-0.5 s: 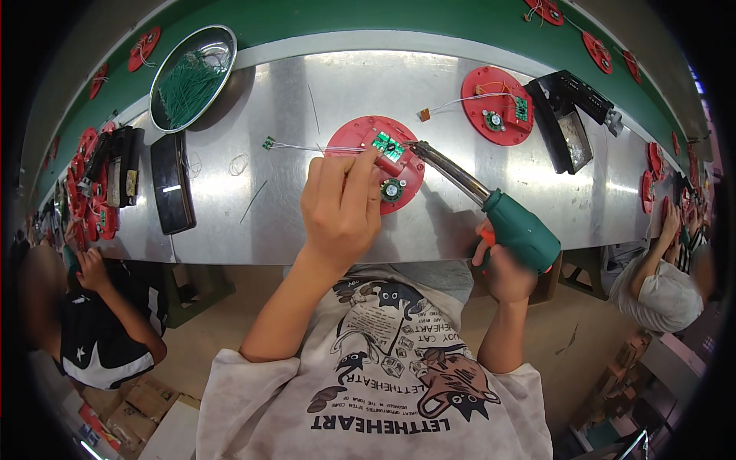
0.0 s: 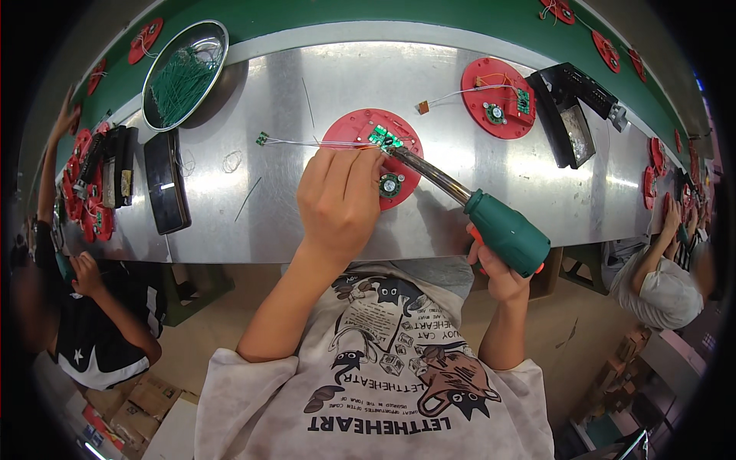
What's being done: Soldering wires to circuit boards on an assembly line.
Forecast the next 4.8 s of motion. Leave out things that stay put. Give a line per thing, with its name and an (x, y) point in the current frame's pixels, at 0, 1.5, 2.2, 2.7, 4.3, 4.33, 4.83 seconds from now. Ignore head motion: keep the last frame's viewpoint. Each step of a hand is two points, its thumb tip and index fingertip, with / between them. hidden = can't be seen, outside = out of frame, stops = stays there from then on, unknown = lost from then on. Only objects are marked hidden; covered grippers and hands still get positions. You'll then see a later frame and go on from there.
green soldering gun: (501, 228) (518, 227) (663, 317) (635, 270) (591, 231) (590, 231) (586, 227)
red plastic disc with circuit board and wires: (373, 159) (374, 158) (372, 154) (365, 150) (432, 259) (432, 261) (414, 247)
left hand: (374, 159)/(374, 151) (378, 159)/(376, 149) (378, 160)/(376, 151) (392, 163)/(367, 125) (430, 310)/(456, 285) (432, 309)/(456, 284) (415, 251)/(394, 227)
right hand: (475, 248)/(478, 228) (488, 249)/(488, 217) (675, 331)/(681, 312) (627, 262)/(630, 234) (574, 218)/(572, 204) (575, 218)/(573, 204) (571, 205)/(567, 196)

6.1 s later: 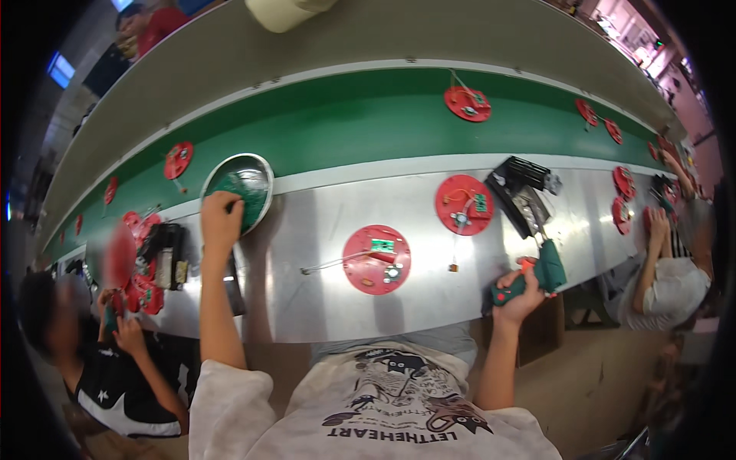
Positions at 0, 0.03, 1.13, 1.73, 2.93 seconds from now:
green soldering gun: (549, 268) (547, 268) (533, 266) (526, 277) (462, 292)
red plastic disc with circuit board and wires: (376, 259) (376, 259) (378, 259) (348, 259) (348, 259)
thin green wire: hidden hidden (375, 250) (345, 271) (399, 292)
left hand: (240, 202)/(239, 201) (239, 201)/(236, 199) (371, 254)/(372, 249) (339, 275)/(336, 267) (391, 299)/(392, 292)
right hand: (532, 267)/(525, 261) (531, 267)/(524, 261) (513, 275)/(510, 258) (496, 286)/(499, 268) (405, 294)/(423, 273)

